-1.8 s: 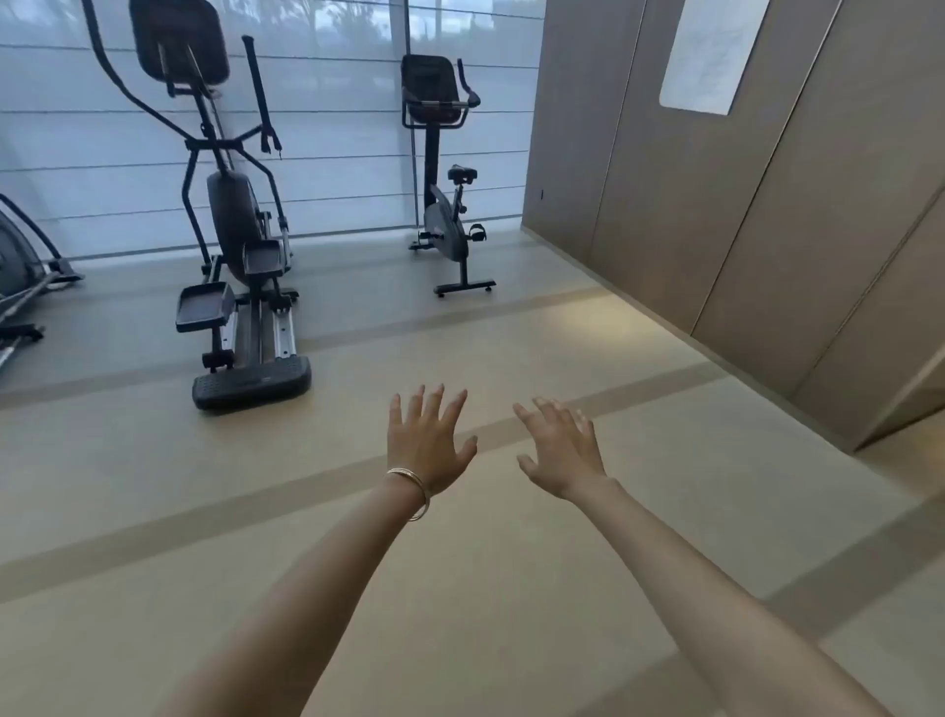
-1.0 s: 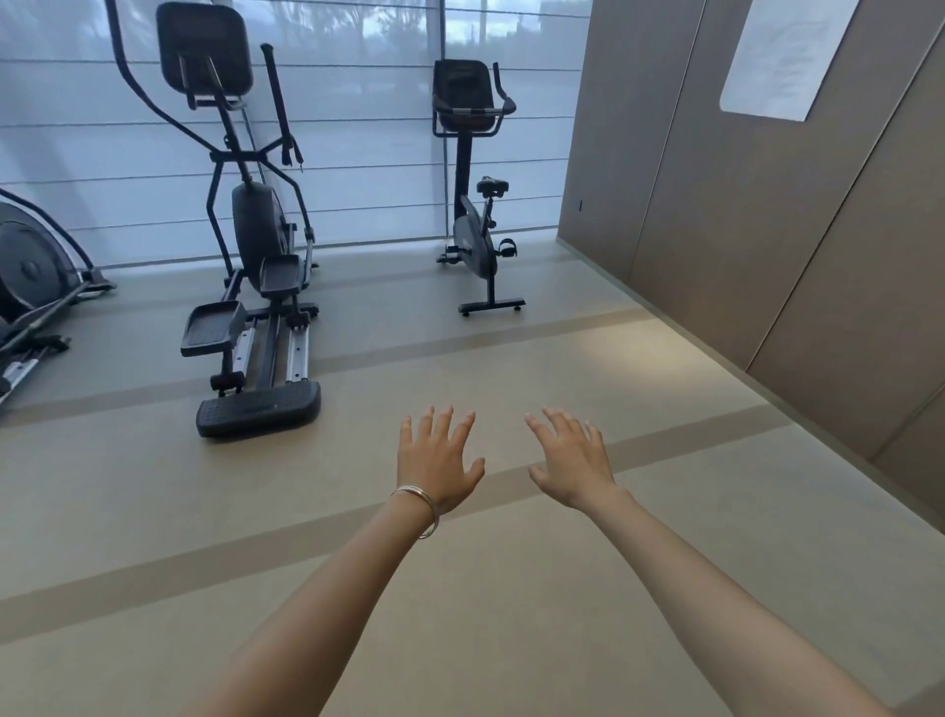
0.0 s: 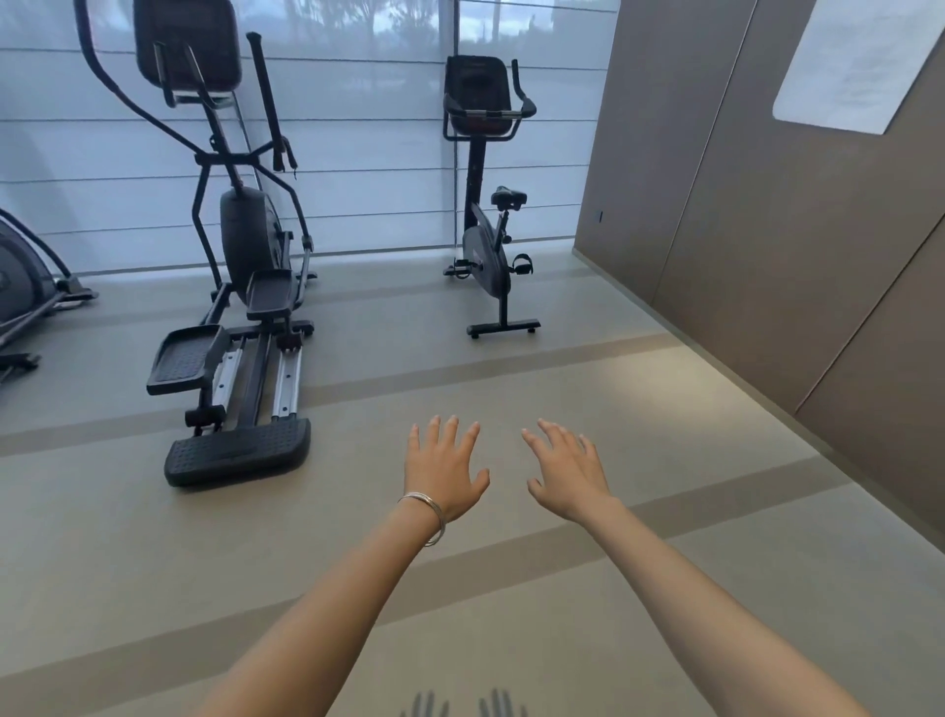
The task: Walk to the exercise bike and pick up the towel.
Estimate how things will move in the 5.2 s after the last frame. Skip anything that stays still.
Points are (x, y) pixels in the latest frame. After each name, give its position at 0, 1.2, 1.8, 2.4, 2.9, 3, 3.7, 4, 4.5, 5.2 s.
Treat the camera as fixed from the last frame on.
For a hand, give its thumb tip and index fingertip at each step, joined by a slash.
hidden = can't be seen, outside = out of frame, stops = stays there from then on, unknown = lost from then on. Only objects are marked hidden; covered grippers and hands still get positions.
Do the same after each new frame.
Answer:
left hand: (487, 465)/(474, 418) (496, 276)/(487, 249) (488, 243)/(480, 223) (496, 204)/(487, 187) (476, 193)/(468, 177) (468, 187)/(460, 172) (432, 182)/(425, 168) (419, 174)/(409, 162) (388, 168)/(378, 157) (333, 162)/(323, 152)
right hand: (530, 475)/(527, 425) (525, 278)/(524, 251) (510, 245)/(507, 223) (515, 206)/(510, 188) (496, 196)/(492, 179) (489, 192)/(485, 175) (448, 187)/(444, 171) (433, 175)/(427, 161) (402, 170)/(394, 158) (346, 165)/(338, 153)

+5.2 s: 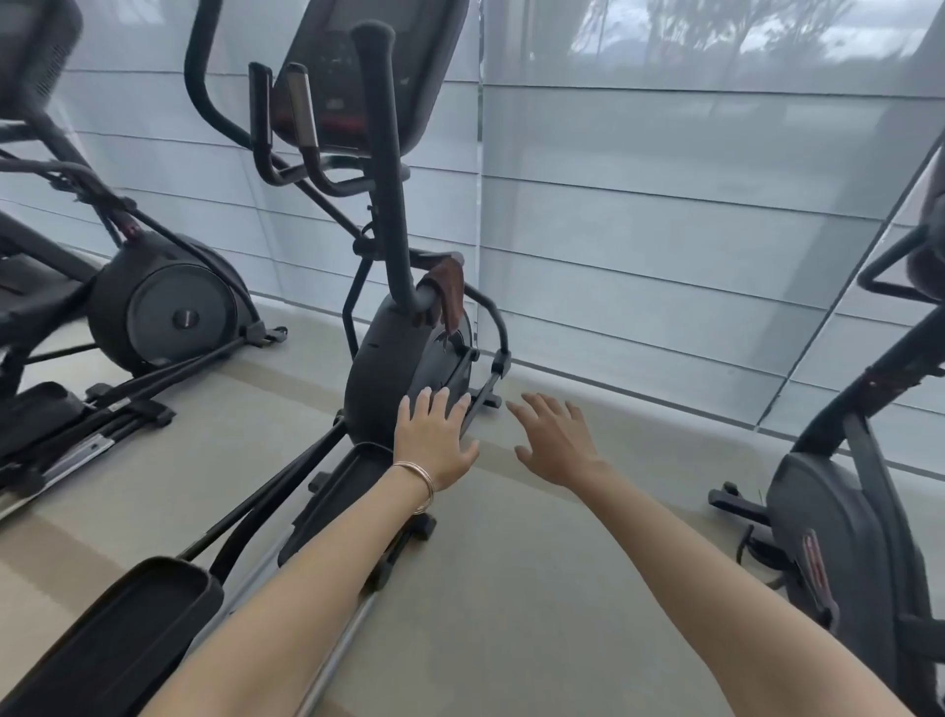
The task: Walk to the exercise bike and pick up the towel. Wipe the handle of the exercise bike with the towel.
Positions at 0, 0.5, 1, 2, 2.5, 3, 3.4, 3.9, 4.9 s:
brown towel: (446, 291) (446, 291) (446, 291) (444, 295) (563, 340) (745, 398) (882, 424) (942, 390) outside
left hand: (477, 435)/(465, 386) (466, 393)/(456, 354) (473, 329)/(461, 295) (459, 317)/(446, 289) (533, 313)/(527, 282) (709, 359)/(718, 329) (839, 379)/(859, 345) (907, 357)/(921, 325) outside
right hand: (518, 443)/(511, 395) (497, 376)/(486, 345) (479, 301)/(464, 279) (448, 280)/(444, 272) (558, 312)/(558, 301) (743, 360)/(752, 357) (886, 383)/(906, 377) outside outside

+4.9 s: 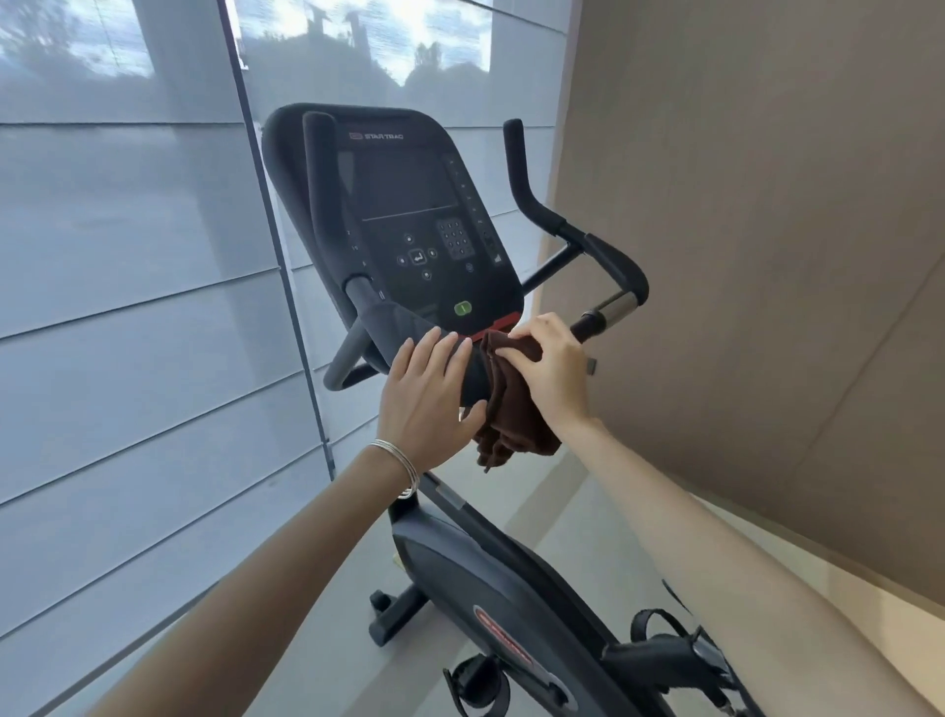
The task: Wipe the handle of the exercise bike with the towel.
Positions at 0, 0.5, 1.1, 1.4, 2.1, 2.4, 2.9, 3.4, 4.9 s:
brown towel: (511, 402) (514, 402) (531, 403) (558, 375) (567, 363) (548, 373) (548, 364) (548, 370) (550, 413)
left hand: (484, 396)/(466, 338) (494, 389)/(474, 346) (498, 389)/(475, 360) (499, 389)/(476, 361) (506, 386)/(477, 362) (505, 387)/(478, 363) (488, 370)/(460, 355) (487, 373)/(467, 356) (509, 385)/(480, 365)
right hand: (501, 344)/(509, 338) (519, 373)/(512, 345) (545, 378)/(542, 347) (574, 343)/(562, 320) (572, 332)/(568, 315) (550, 359)/(557, 329) (554, 333)/(548, 313) (567, 353)/(557, 320) (552, 391)/(565, 375)

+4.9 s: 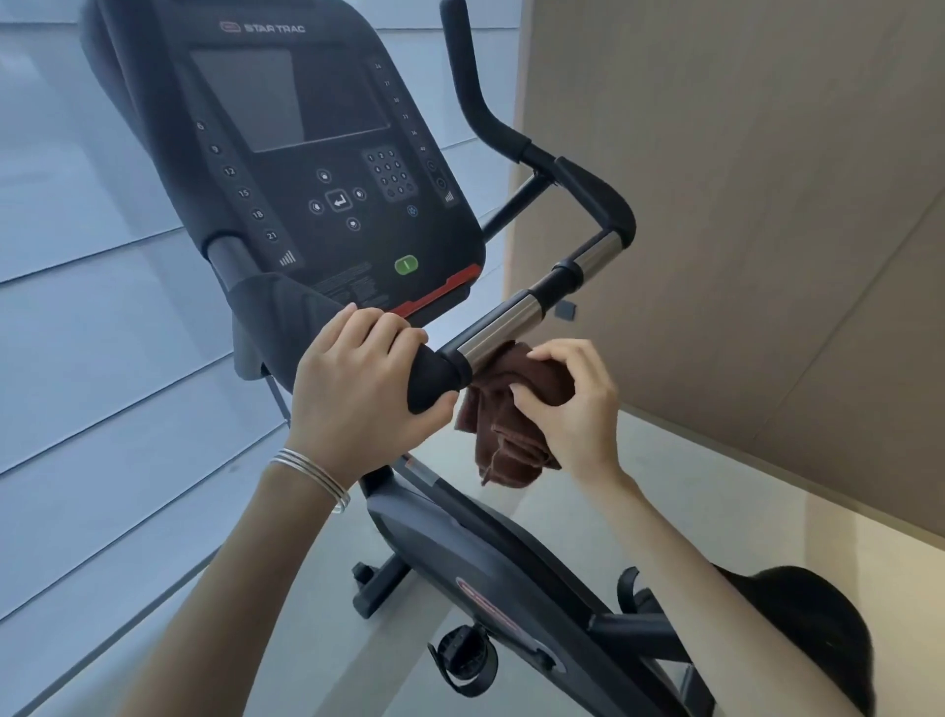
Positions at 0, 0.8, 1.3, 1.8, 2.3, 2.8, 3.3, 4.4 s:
brown towel: (511, 414) (517, 341) (508, 335) (517, 326) (561, 414) (519, 388) (528, 352) (600, 272)
left hand: (449, 384)/(412, 355) (449, 378)/(396, 360) (446, 381)/(396, 364) (461, 370)/(415, 362) (470, 369)/(423, 364) (468, 378)/(427, 367) (467, 367)/(421, 369) (559, 283)/(541, 285)
right hand: (514, 380)/(531, 357) (507, 301)/(517, 277) (494, 298)/(492, 273) (504, 299)/(500, 273) (553, 399)/(552, 373) (520, 346)/(544, 327) (524, 312)/(540, 286) (589, 243)/(593, 224)

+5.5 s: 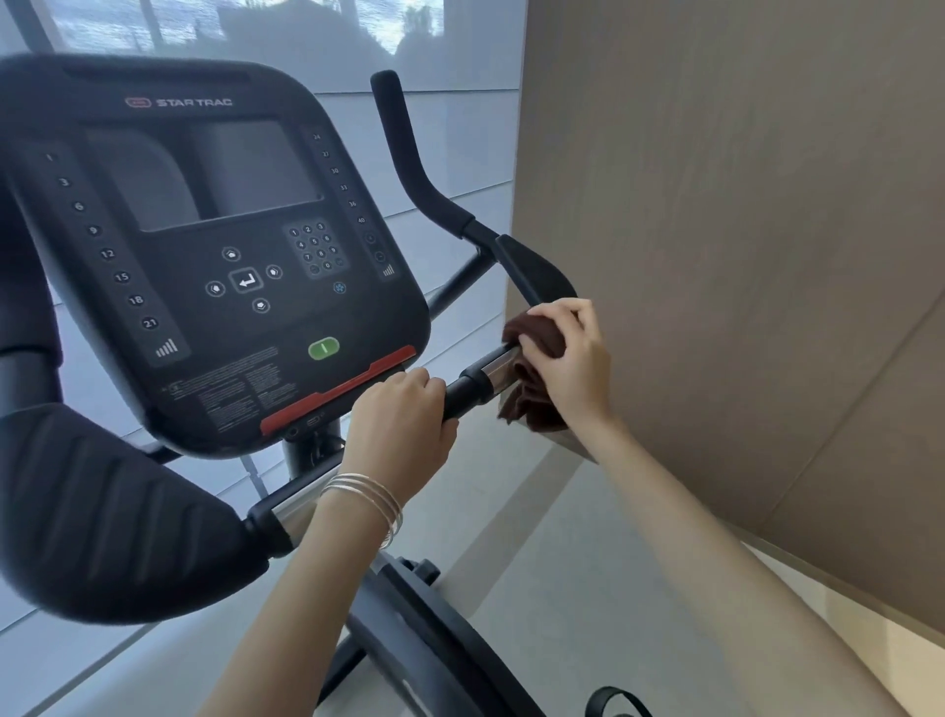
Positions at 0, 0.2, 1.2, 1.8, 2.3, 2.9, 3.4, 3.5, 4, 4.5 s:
brown towel: (533, 373) (547, 370) (530, 440) (522, 359) (514, 369) (436, 427) (417, 484) (447, 445) (506, 389) (531, 447)
left hand: (456, 396)/(443, 388) (454, 398)/(438, 392) (456, 397)/(443, 389) (408, 418)/(377, 395) (318, 485)/(287, 483) (315, 493)/(250, 532) (323, 525)/(273, 511) (322, 529)/(268, 512) (436, 449)/(397, 412) (436, 422)/(416, 412)
right hand: (526, 335)/(532, 316) (545, 339)/(553, 316) (513, 408)/(525, 382) (494, 317)/(509, 303) (491, 326)/(500, 309) (414, 394)/(431, 373) (396, 433)/(413, 408) (433, 405)/(448, 382) (479, 346)/(485, 323) (522, 405)/(536, 386)

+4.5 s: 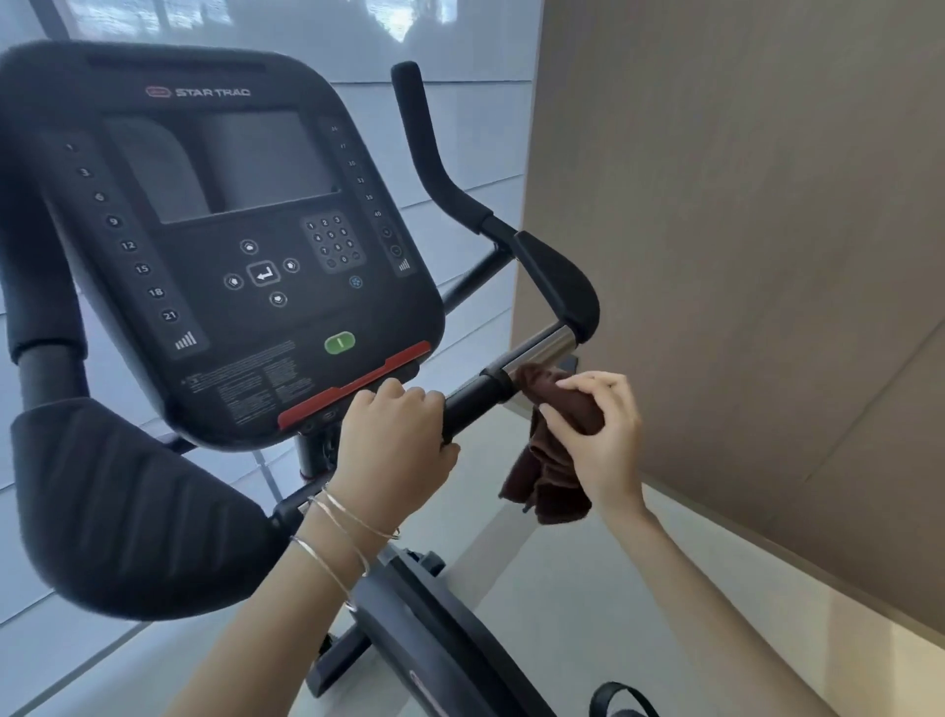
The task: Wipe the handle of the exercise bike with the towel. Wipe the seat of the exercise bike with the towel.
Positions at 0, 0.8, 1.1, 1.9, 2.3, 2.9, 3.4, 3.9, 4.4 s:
brown towel: (552, 448) (538, 423) (593, 357) (520, 421) outside outside outside outside outside
left hand: (459, 422)/(438, 411) (461, 408)/(447, 401) (467, 409)/(447, 400) (460, 473)/(463, 425) (469, 685)/(490, 637) outside/(569, 709) outside/(584, 684) outside/(658, 708) outside
right hand: (543, 406)/(557, 387) (535, 385)/(561, 371) (583, 331)/(601, 313) (495, 385)/(507, 362) (610, 670)/(629, 642) outside outside outside outside

